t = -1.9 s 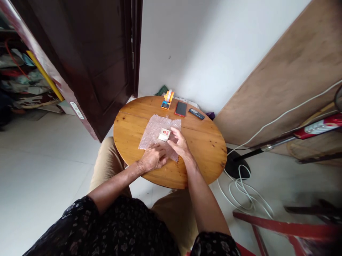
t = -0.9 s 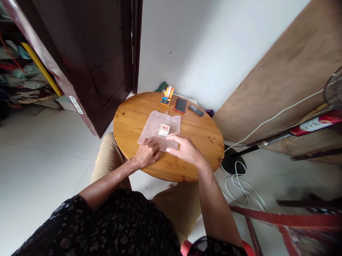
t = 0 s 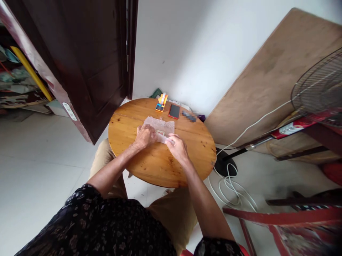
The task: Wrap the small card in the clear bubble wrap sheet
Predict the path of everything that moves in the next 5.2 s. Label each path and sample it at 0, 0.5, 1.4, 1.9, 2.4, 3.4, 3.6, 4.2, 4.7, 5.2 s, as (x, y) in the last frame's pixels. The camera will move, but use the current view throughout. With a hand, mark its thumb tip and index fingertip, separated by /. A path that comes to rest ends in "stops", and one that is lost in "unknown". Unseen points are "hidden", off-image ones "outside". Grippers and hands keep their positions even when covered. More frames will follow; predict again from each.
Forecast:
left hand: (154, 136)/(155, 136) (156, 132)/(156, 133) (154, 132)/(154, 128) (143, 130)/(139, 125) (146, 131)/(144, 133) (162, 137)/(162, 138) (160, 136)/(162, 135) (159, 138)/(161, 136) (161, 139)/(163, 136) (161, 138)/(164, 137)
right hand: (166, 141)/(166, 141) (164, 134)/(166, 136) (157, 139)/(156, 136) (156, 139)/(153, 133) (156, 139)/(152, 135) (168, 136)/(165, 131) (170, 135)/(170, 129) (168, 135)/(169, 131) (167, 132)/(168, 131) (166, 132)/(166, 130)

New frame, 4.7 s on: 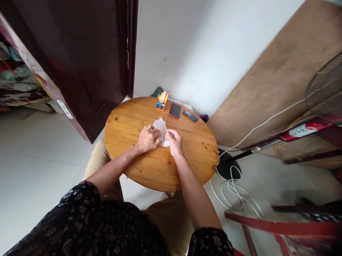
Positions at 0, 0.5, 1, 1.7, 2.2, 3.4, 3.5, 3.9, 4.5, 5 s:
right hand: (166, 133)/(166, 131) (164, 133)/(165, 130) (160, 139)/(161, 129) (163, 137)/(164, 131) (160, 140)/(159, 132) (166, 131)/(164, 133) (164, 132)/(161, 132) (170, 129)/(172, 126) (164, 126)/(166, 126) (165, 125)/(168, 127)

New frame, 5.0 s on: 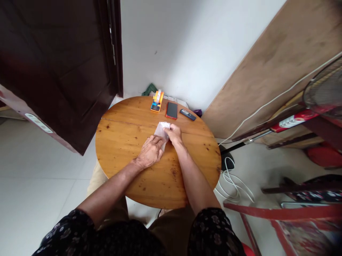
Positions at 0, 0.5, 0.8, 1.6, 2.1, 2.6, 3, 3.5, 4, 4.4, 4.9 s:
clear bubble wrap sheet: (162, 133) (164, 131) (162, 134) (157, 148) (158, 149) (161, 148) stops
left hand: (161, 149)/(168, 142) (161, 146)/(165, 140) (160, 147)/(158, 134) (157, 148)/(157, 142) (158, 150)/(157, 143) (160, 145)/(158, 144) (159, 147)/(157, 138) (160, 150)/(157, 141) (158, 152)/(159, 145) (158, 154)/(159, 146) (159, 153)/(162, 145)
right hand: (163, 128)/(166, 130) (164, 126)/(167, 124) (163, 132)/(168, 131) (157, 152)/(158, 152) (161, 151)/(159, 149) (160, 149)/(162, 140) (161, 149)/(161, 139) (172, 142)/(171, 140) (167, 144)/(164, 144) (165, 145)/(164, 151) (167, 143)/(164, 149)

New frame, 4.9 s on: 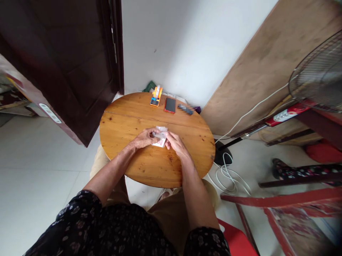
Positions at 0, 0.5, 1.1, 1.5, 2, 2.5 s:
left hand: (158, 141)/(160, 135) (158, 141)/(160, 135) (161, 137)/(157, 123) (161, 132)/(156, 122) (160, 131)/(157, 123) (156, 133)/(158, 127)
right hand: (165, 132)/(163, 138) (164, 130)/(163, 124) (163, 127)/(162, 130) (163, 128)/(161, 131) (164, 130)/(159, 131) (163, 134)/(159, 135)

